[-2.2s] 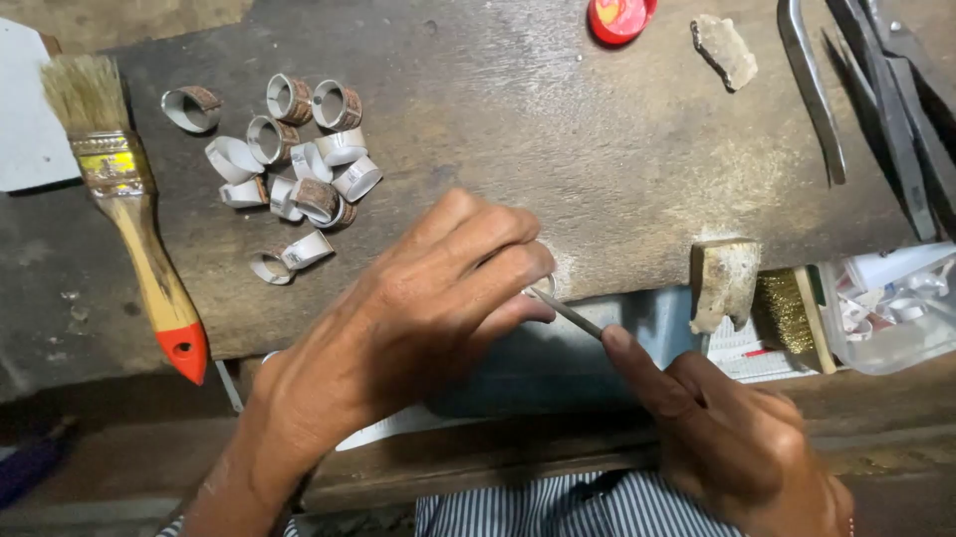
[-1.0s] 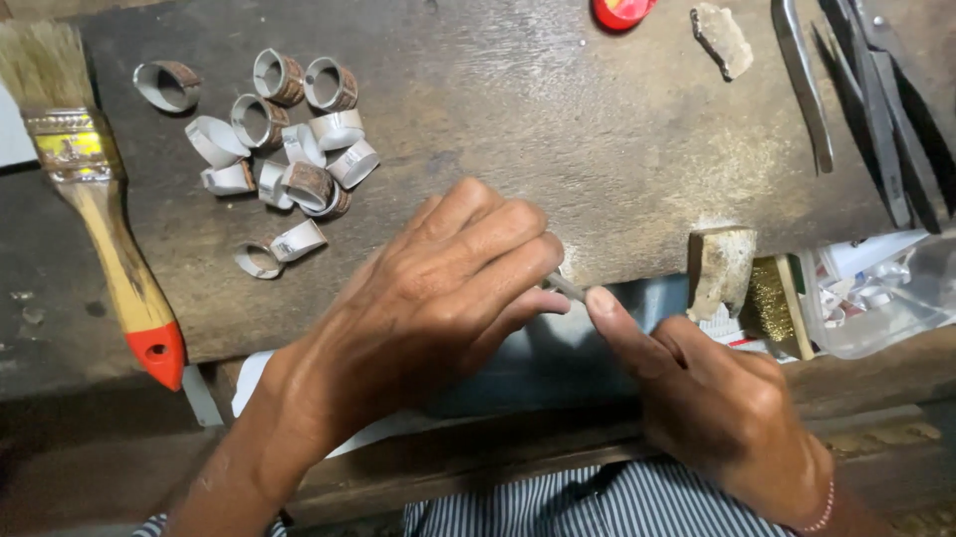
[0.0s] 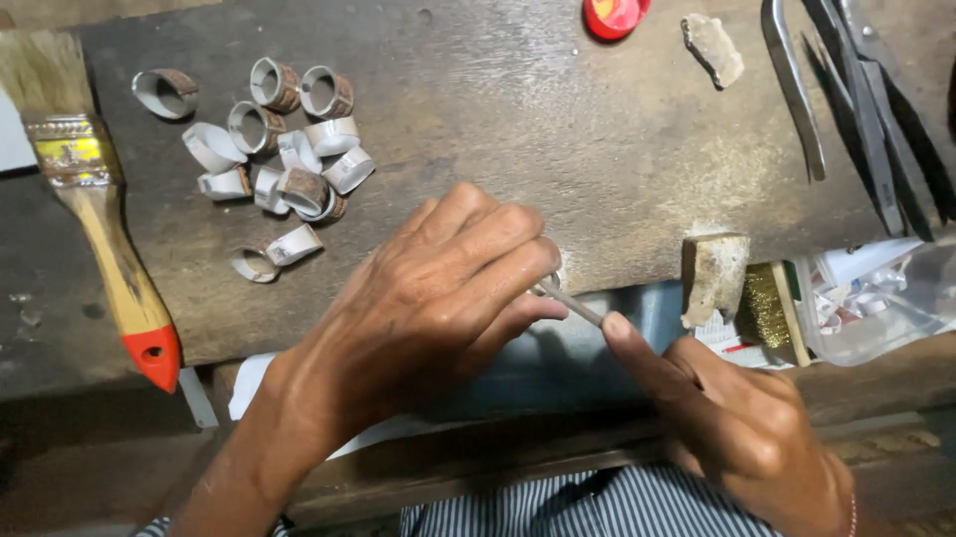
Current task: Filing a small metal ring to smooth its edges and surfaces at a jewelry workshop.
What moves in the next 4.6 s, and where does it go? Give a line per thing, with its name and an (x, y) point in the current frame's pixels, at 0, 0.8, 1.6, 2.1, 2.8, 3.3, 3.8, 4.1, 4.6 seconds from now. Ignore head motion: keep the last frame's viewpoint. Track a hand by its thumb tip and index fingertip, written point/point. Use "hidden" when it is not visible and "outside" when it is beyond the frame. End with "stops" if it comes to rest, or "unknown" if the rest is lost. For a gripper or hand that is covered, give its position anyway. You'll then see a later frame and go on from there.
small metal ring: (547, 283) (547, 277) (539, 277) (541, 285) (532, 289) (529, 286) (525, 286) (531, 287) (515, 285)
thin metal hand file: (584, 312) (603, 287) (591, 301) (596, 314) (576, 289) (611, 287) (602, 308) (590, 314) (556, 302)
left hand: (568, 312)/(531, 279) (576, 299)/(547, 257) (565, 298)/(539, 263) (563, 313)/(533, 272) (551, 315)/(525, 278) (559, 331)/(523, 266) (546, 305)/(531, 274) (545, 311)/(522, 282) (519, 299)/(507, 281)
right hand: (685, 373)/(621, 331) (686, 361)/(636, 312) (693, 370)/(635, 317) (696, 385)/(632, 331) (662, 351)/(606, 310) (708, 361)/(645, 304) (712, 361)/(645, 323) (705, 367)/(626, 330) (658, 349)/(589, 308)

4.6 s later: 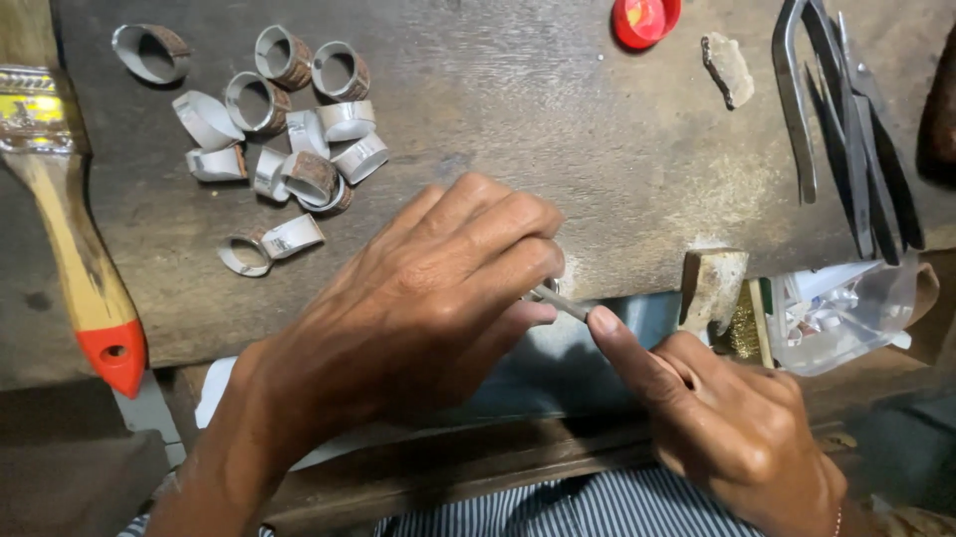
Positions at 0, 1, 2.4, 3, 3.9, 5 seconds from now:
small metal ring: (545, 289) (537, 289) (543, 285) (540, 284) (562, 277) (641, 402)
thin metal hand file: (569, 307) (570, 300) (564, 300) (555, 284) (701, 272) (644, 320)
left hand: (549, 304)/(536, 285) (542, 308)/(525, 290) (561, 310)/(540, 272) (563, 313)/(543, 269) (593, 300)/(556, 255) (646, 413)/(647, 391)
right hand: (667, 356)/(607, 314) (657, 362)/(600, 317) (663, 368)/(599, 321) (651, 328)/(590, 295) (723, 335)/(732, 301) (685, 360)/(684, 330)

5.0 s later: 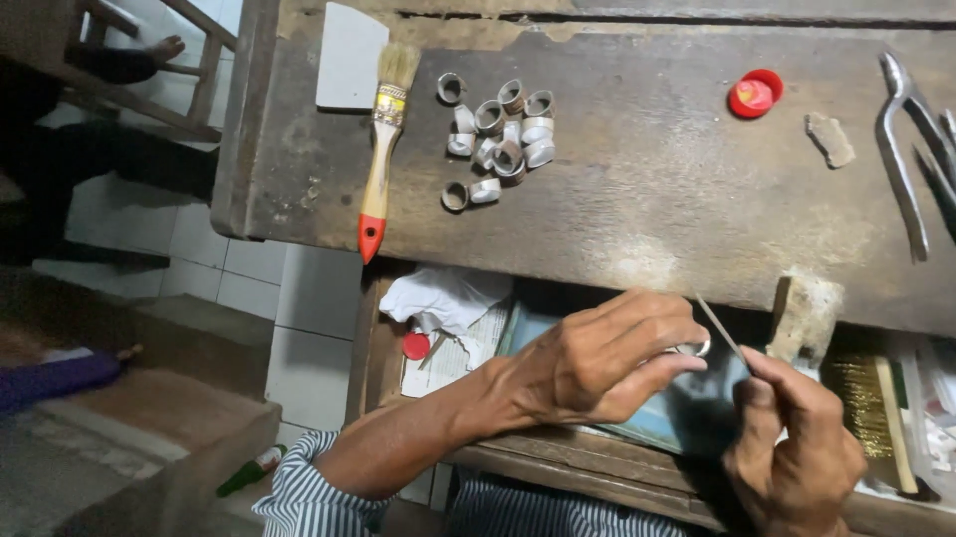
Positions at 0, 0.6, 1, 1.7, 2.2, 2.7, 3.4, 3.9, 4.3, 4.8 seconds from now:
small metal ring: (693, 348) (678, 367) (686, 351) (705, 356) (703, 355) (706, 351) (702, 355) (701, 359) (687, 319) (678, 316)
thin metal hand file: (726, 337) (701, 362) (669, 363) (690, 352) (700, 352) (701, 347) (700, 338) (702, 345) (699, 321) (699, 329)
left hand: (698, 366)/(699, 334) (692, 383)/(702, 376) (692, 372)/(684, 358) (702, 379)/(708, 334) (699, 385)/(699, 334) (700, 370)/(699, 336) (688, 369)/(683, 339) (702, 384)/(697, 336) (683, 345)/(687, 300) (672, 343)/(673, 295)
right hand: (762, 381)/(765, 354) (712, 393)/(726, 356) (692, 383)/(703, 357) (703, 378)/(722, 354) (707, 375)/(727, 353) (713, 374)/(731, 353) (719, 381)/(731, 350) (727, 374)/(725, 358) (723, 360)/(728, 333) (714, 359)/(716, 329)

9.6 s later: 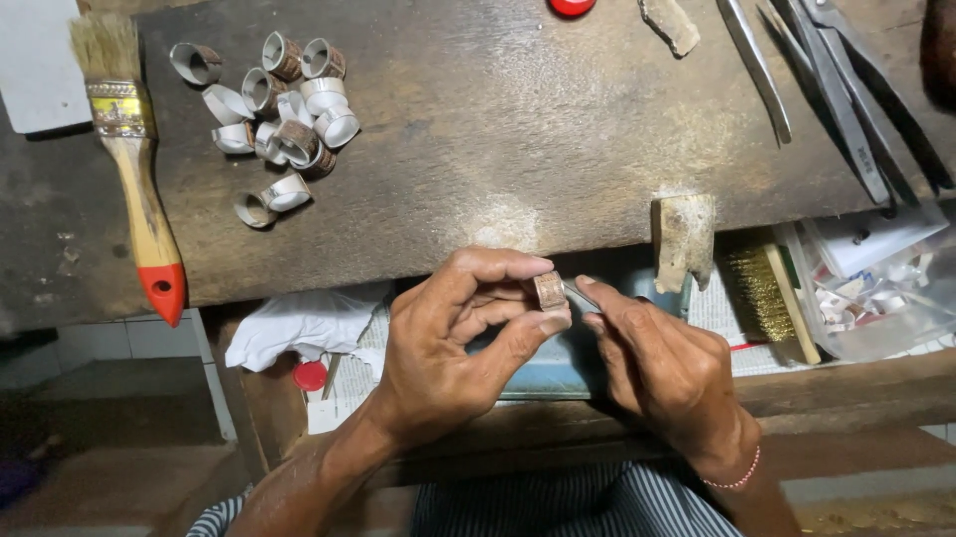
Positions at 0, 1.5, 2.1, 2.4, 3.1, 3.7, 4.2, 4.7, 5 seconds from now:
small metal ring: (550, 289) (501, 247) (502, 251) (491, 253) (489, 248) (494, 253) (498, 257) hidden hidden
thin metal hand file: (580, 298) (568, 261) (565, 260) (569, 261) (567, 271) (557, 277) (532, 252) (552, 262) (564, 267)
left hand: (558, 322)/(540, 270) (492, 259)/(498, 219) (511, 272)/(499, 211) (513, 271)/(495, 228) (499, 255)/(485, 242) (459, 242)/(469, 264) (489, 252)/(481, 251) (464, 241)/(476, 258) (461, 235)/(477, 252)
right hand: (593, 317)/(589, 282) (615, 319)/(601, 279) (613, 324)/(596, 280) (618, 316)/(603, 280) (669, 339)/(598, 299) (661, 335)/(578, 296) (615, 294)/(544, 264) (586, 281)/(527, 260) (660, 311)/(586, 291)

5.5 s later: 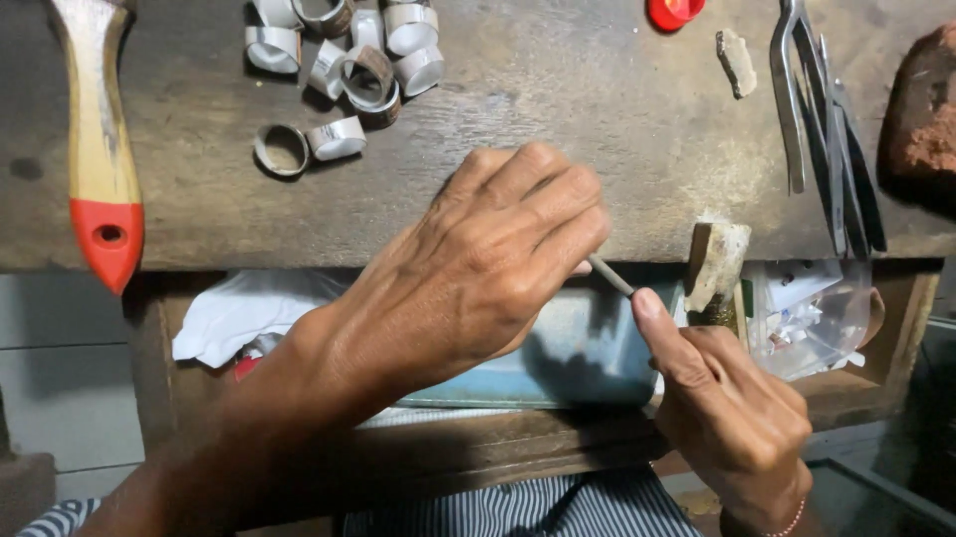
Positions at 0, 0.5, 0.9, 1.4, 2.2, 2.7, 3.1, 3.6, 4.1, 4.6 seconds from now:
thin metal hand file: (614, 279) (613, 281) (611, 268) (621, 266) (619, 271) (609, 263) (591, 246) (584, 249) (579, 256) (636, 270)
left hand: (582, 231)/(574, 252) (574, 229)/(574, 254) (572, 231)/(568, 251) (590, 249)/(570, 249) (603, 250)/(574, 246) (600, 253)/(576, 241) (588, 250)/(576, 244) (583, 248)/(583, 237) (590, 251)/(579, 237) (584, 264)/(608, 212)
right hand: (692, 326)/(644, 303) (698, 329)/(644, 306) (690, 314)/(641, 288) (708, 307)/(652, 286) (701, 313)/(657, 295) (723, 311)/(644, 284) (664, 297)/(603, 257) (668, 291)/(600, 256) (668, 297)/(605, 268) (682, 332)/(682, 292)

